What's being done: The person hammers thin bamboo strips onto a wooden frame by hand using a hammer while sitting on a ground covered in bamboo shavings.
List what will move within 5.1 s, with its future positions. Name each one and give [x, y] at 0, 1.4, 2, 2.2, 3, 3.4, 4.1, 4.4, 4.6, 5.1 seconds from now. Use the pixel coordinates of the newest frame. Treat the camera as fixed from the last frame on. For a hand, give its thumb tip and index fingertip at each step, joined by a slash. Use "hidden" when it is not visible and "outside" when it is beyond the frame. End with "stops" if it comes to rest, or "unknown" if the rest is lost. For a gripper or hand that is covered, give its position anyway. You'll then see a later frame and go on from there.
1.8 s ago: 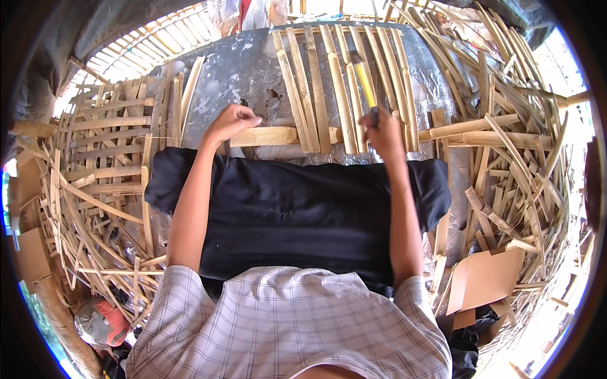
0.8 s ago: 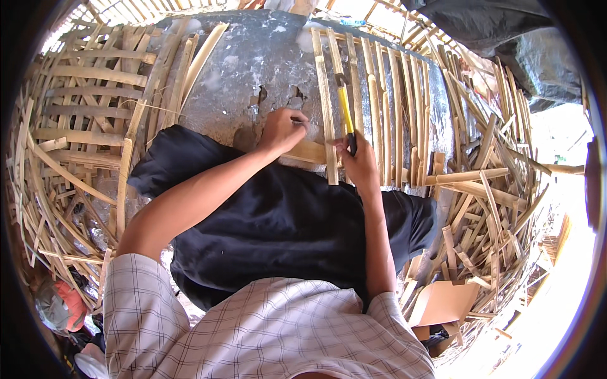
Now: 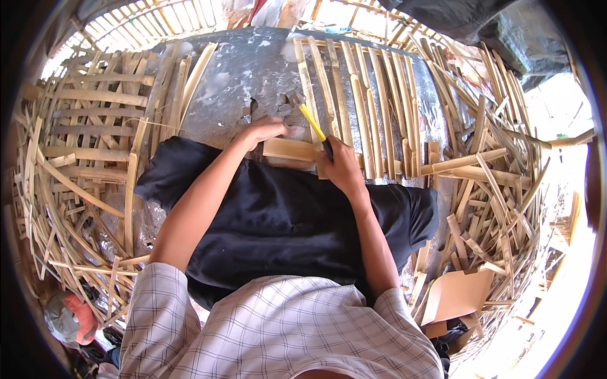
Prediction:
yellow-handled claw hammer: [313, 124] [421, 122] [427, 120] [431, 119] [442, 121] [442, 119] [428, 115] [434, 113] [429, 117] [436, 125]
left hand: [296, 131]/[284, 136] [308, 100]/[307, 95] [293, 81]/[294, 79] [296, 78]/[298, 77] [299, 90]/[299, 86] [300, 90]/[302, 86] [299, 88]/[301, 86] [299, 89]/[301, 85] [299, 90]/[288, 79] [322, 103]/[294, 75]
right hand: [323, 151]/[327, 142] [414, 138]/[418, 137] [417, 138]/[420, 137] [418, 139]/[423, 140] [430, 145]/[433, 143] [428, 145]/[431, 141] [417, 138]/[419, 135] [420, 137]/[424, 134] [416, 138]/[418, 137] [422, 146]/[425, 148]

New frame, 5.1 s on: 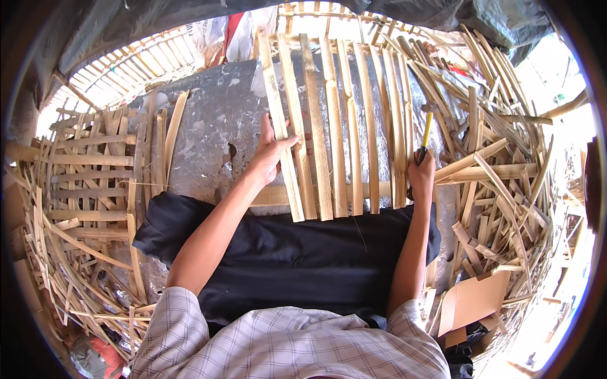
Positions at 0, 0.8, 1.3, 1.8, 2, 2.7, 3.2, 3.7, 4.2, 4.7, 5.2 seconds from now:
yellow-handled claw hammer: [427, 133] [397, 127] [392, 128] [380, 125] [386, 128] [387, 129] [393, 135] [394, 129] [404, 134] [371, 127] [380, 130]
bamboo slat panel: [343, 128] [315, 134] [311, 138] [309, 133] [316, 132] [315, 137] [319, 138] stops
wide bamboo crosspiece: [340, 192] [340, 192] [340, 192] [327, 192] [328, 192] [329, 192] [336, 191] stops
left hand: [298, 138]/[267, 112] [260, 139]/[248, 116] [251, 132]/[249, 126] [245, 186]/[240, 185] [250, 186]/[247, 186] [248, 190]/[247, 182] [250, 185]/[249, 181] [257, 176]/[251, 178] stops
right hand: [415, 159]/[419, 160] [385, 147]/[387, 148] [382, 147]/[385, 147] [374, 149]/[381, 148] [379, 151]/[384, 150] [387, 151]/[391, 150] [385, 156]/[388, 155] [391, 156]/[399, 150] [401, 158]/[406, 152] [368, 155]/[380, 153] [373, 160]/[385, 157]

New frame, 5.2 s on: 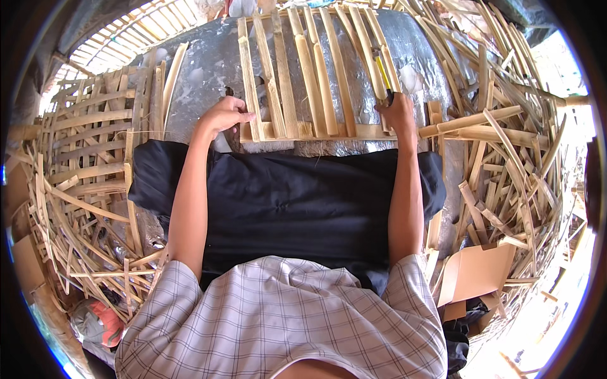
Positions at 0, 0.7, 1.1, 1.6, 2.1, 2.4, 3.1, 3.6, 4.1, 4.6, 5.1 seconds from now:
yellow-handled claw hammer: [384, 77] [388, 80] [383, 79] [385, 83] [382, 87] [408, 92] [411, 97] stops
wide bamboo crosspiece: [334, 131] [337, 130] [336, 130] [337, 130] [337, 131] [341, 130] [348, 128] [342, 127] stops
left hand: [257, 115]/[250, 119] [259, 115]/[251, 120] [258, 115]/[252, 119] [257, 116]/[251, 118] [257, 114]/[252, 115] [257, 123]/[254, 120] [255, 129]/[254, 125] [251, 129]/[251, 126] [264, 126]/[258, 121] stops
right hand: [377, 106]/[389, 104] [393, 105]/[401, 100] [382, 110]/[391, 108] [380, 114]/[393, 110] [382, 119]/[395, 115] [405, 119]/[415, 117] [408, 125]/[417, 118] [415, 122]/[416, 117] [416, 120]/[417, 117] [414, 121]/[416, 116] [408, 128]/[415, 121]

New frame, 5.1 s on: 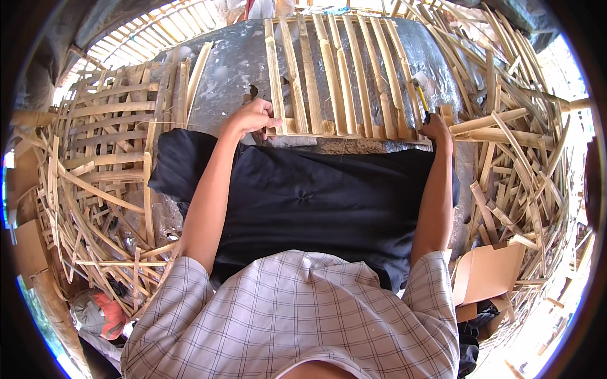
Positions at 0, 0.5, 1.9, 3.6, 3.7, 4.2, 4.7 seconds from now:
yellow-handled claw hammer: [423, 101] [422, 96] [427, 91] [429, 98] [429, 98] [423, 85] [351, 88]
left hand: [281, 122]/[275, 121] [279, 122]/[274, 120] [277, 127]/[271, 120] [280, 143]/[276, 103] [281, 144]/[276, 104] [319, 127]/[319, 105] [337, 133]/[339, 109]
right hand: [420, 130]/[427, 124] [421, 128]/[428, 123] [426, 121]/[429, 115] [429, 124]/[427, 116] [429, 124]/[427, 119] [427, 112]/[429, 109] [351, 116]/[365, 116]

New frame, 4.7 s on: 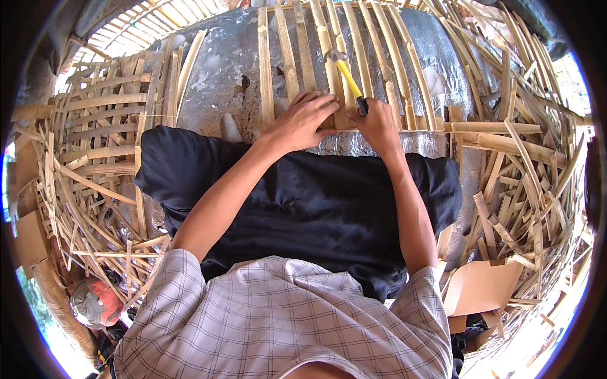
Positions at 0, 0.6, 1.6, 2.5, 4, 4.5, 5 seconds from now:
yellow-handled claw hammer: [351, 82] [353, 81] [379, 83] [317, 89] [321, 91] [342, 94] [338, 95]
left hand: [332, 130]/[336, 105] [332, 130]/[337, 105] [333, 130]/[348, 112] [294, 129]/[301, 102] [272, 120]/[254, 95] stops
right hand: [349, 112]/[365, 113] [361, 117]/[368, 113] [382, 116]/[388, 115] [324, 124]/[333, 116] [320, 125]/[336, 124] [329, 120]/[346, 137] [326, 125]/[344, 139]

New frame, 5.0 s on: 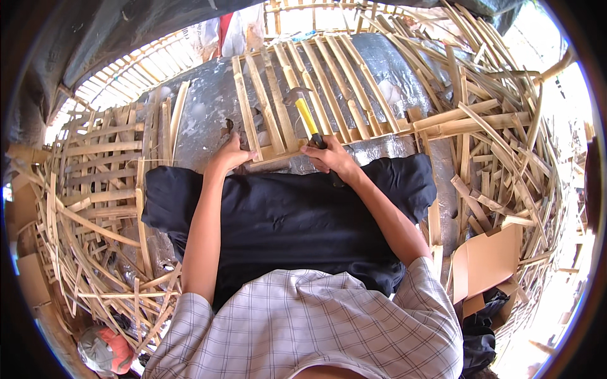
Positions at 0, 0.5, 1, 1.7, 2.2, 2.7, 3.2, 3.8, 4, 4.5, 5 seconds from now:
yellow-handled claw hammer: [307, 120] [325, 103] [398, 85] [406, 82] [408, 83] [393, 84] [392, 83] [380, 87] [353, 93] [312, 112] [290, 132]
single split bamboo strip: [451, 116] [451, 116] [451, 116] [455, 107] [424, 72] [419, 70] [419, 70] hidden hidden hidden hidden
left hand: [253, 154]/[236, 139] [240, 132]/[232, 125] [378, 123]/[378, 114] [410, 130]/[410, 117] [425, 96]/[413, 92] [410, 126]/[411, 124] [413, 121]/[411, 116] [284, 118]/[287, 113] [253, 137]/[253, 135] [258, 151]/[256, 148] [259, 154]/[251, 142]
right hand: [302, 147]/[319, 156] [313, 130]/[331, 138] [378, 106]/[388, 121] [390, 110]/[400, 125] [393, 115]/[402, 129] [382, 125]/[394, 132] [381, 124]/[394, 132] [367, 122]/[384, 129] [347, 131]/[367, 135] [312, 150]/[334, 152] [297, 159]/[311, 167]

